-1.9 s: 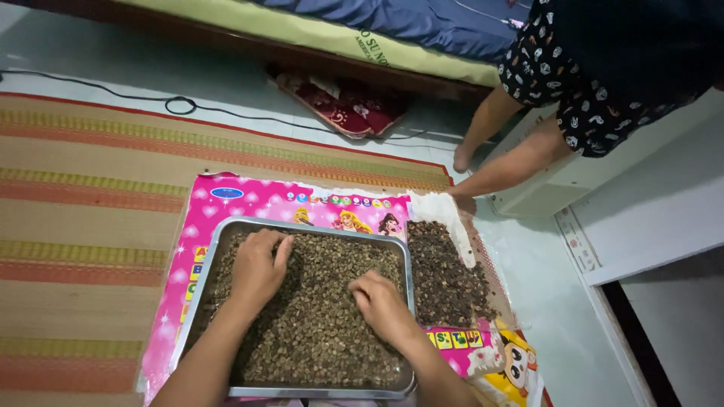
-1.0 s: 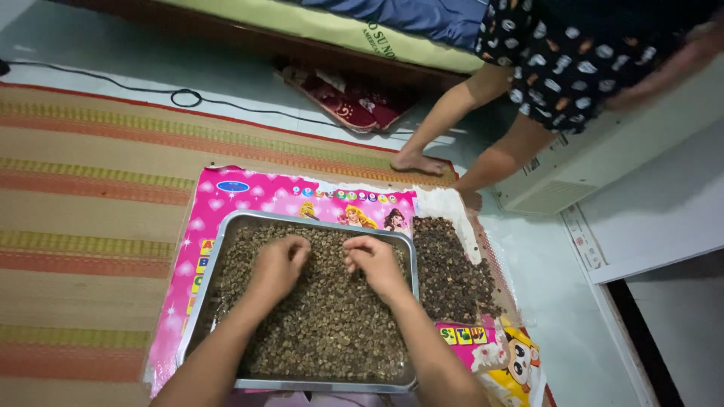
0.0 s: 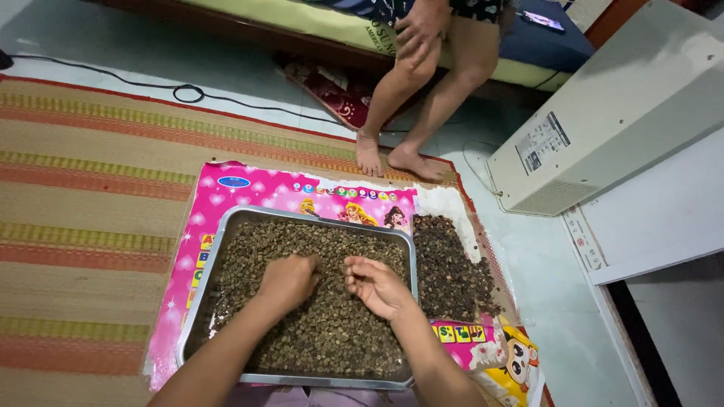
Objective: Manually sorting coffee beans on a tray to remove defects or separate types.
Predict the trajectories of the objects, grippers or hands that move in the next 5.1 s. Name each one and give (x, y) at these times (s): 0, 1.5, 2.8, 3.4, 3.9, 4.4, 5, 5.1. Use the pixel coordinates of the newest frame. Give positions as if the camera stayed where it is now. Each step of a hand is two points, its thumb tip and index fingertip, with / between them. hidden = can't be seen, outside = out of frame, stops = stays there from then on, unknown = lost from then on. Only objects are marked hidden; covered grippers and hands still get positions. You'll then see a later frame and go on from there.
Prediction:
left hand: (313, 278)/(313, 272) (324, 257)/(326, 258) (301, 276)/(305, 276) (278, 280)/(282, 274) (268, 286)/(290, 280) (289, 290)/(316, 284) (309, 309)/(316, 282) (310, 310)/(321, 287)
right hand: (354, 268)/(346, 261) (356, 258)/(334, 260) (341, 278)/(331, 272) (318, 282)/(311, 270) (331, 283)/(327, 278) (367, 281)/(345, 269) (355, 297)/(344, 283) (353, 301)/(341, 287)

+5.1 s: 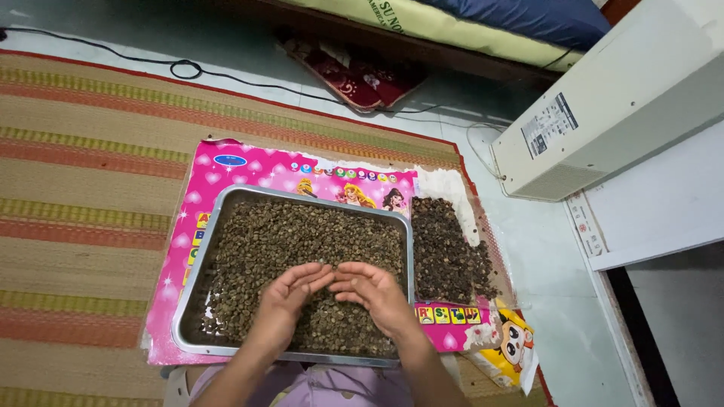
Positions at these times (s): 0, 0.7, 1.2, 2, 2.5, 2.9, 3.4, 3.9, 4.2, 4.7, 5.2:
left hand: (308, 288)/(319, 266) (282, 295)/(297, 276) (306, 314)/(319, 311) (301, 297)/(299, 291) (268, 310)/(266, 307) (304, 347)/(306, 338) (342, 333)/(341, 334) (277, 294)/(292, 292) (216, 296)/(231, 294) (200, 301)/(212, 296) (288, 319)/(289, 314)
right hand: (352, 281)/(340, 266) (364, 310)/(358, 301) (362, 311)/(358, 307) (346, 304)/(337, 295) (370, 290)/(368, 289) (372, 329)/(365, 320) (409, 306)/(401, 301) (386, 339)/(377, 337) (372, 331)/(366, 330) (366, 295)/(360, 285) (306, 312)/(305, 307)

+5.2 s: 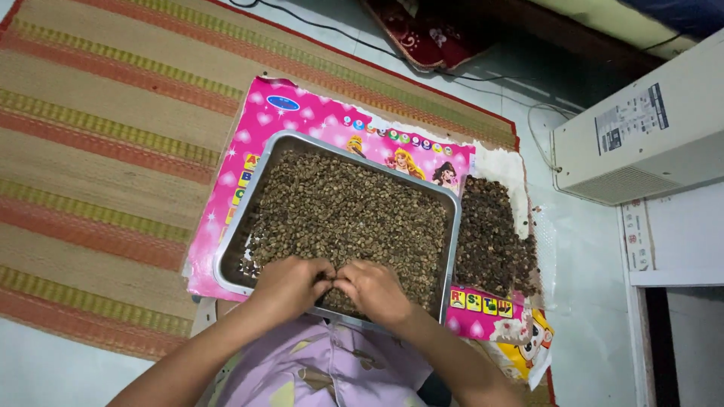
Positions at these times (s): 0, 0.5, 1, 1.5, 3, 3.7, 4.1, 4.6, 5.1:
left hand: (322, 286)/(324, 281) (306, 269)/(305, 263) (331, 286)/(333, 279) (309, 271)/(310, 264) (285, 235)/(269, 239) (321, 235)/(321, 233) (266, 227)/(272, 228) (273, 222)/(283, 223) (313, 225)/(307, 218)
right hand: (341, 283)/(340, 277) (353, 280)/(343, 272) (372, 271)/(372, 270) (350, 287)/(346, 278) (387, 269)/(398, 256) (371, 261)/(365, 255) (364, 239)/(355, 230) (340, 201)/(338, 200) (342, 214)/(340, 205)

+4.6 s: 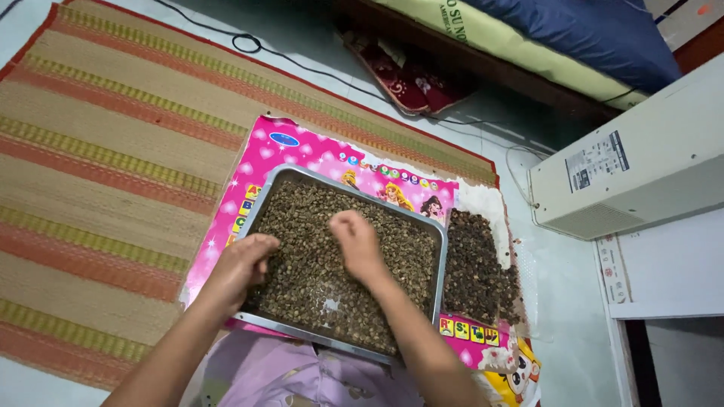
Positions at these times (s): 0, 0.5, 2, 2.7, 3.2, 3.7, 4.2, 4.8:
left hand: (269, 244)/(277, 246) (306, 248)/(300, 241) (298, 255)/(292, 255) (286, 260)/(288, 250) (286, 272)/(281, 268) (309, 263)/(306, 259) (240, 251)/(244, 263) (234, 267)/(245, 268)
right hand: (333, 226)/(330, 225) (334, 239)/(332, 230) (331, 245)/(328, 235) (367, 273)/(358, 268) (344, 281)/(343, 274) (354, 269)/(351, 269) (327, 274)/(322, 269) (292, 281)/(292, 277)

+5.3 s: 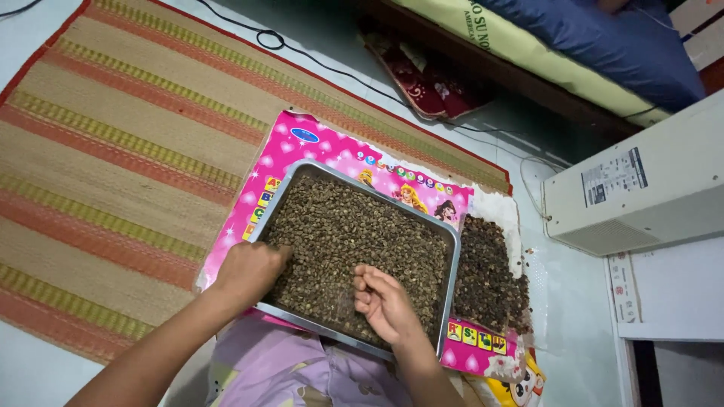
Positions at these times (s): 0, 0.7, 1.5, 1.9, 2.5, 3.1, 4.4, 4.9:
left hand: (274, 258)/(272, 257) (255, 227)/(251, 251) (342, 280)/(349, 292) (291, 253)/(300, 232) (383, 245)/(374, 226) (303, 284)/(313, 271) (303, 253)/(312, 246) (300, 252)/(311, 245)
right hand: (367, 277)/(357, 270) (307, 270)/(301, 261) (334, 275)/(320, 271) (505, 282)/(492, 266) (527, 303)/(509, 282) (438, 298)/(434, 286) (377, 239)/(371, 226) (344, 244)/(350, 244)

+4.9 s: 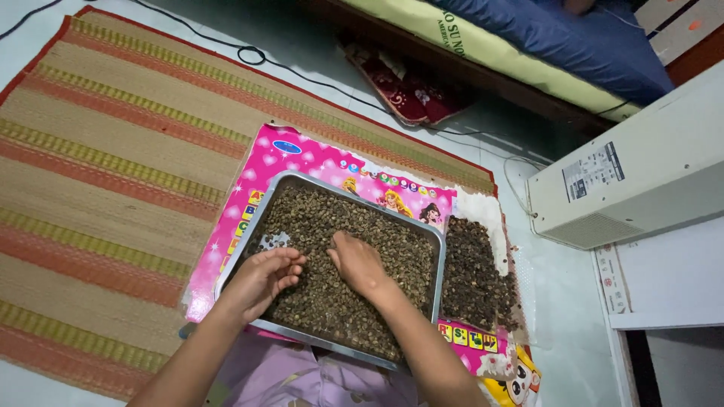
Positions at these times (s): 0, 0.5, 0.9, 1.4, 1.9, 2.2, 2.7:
small bunch of dark coffee beans: hidden hidden (344, 291) (326, 291) (318, 283) hidden hidden
left hand: (287, 262)/(298, 254) (312, 253)/(330, 250) (335, 264)/(352, 260) (319, 257)/(355, 253) (301, 251)/(332, 248) (325, 265)/(369, 258) (357, 299)/(360, 290)
right hand: (332, 251)/(338, 251) (361, 262)/(354, 255) (357, 281)/(337, 260) (404, 266)/(379, 249) (385, 276)/(365, 259) (375, 277)/(359, 272) (387, 276)/(364, 258)

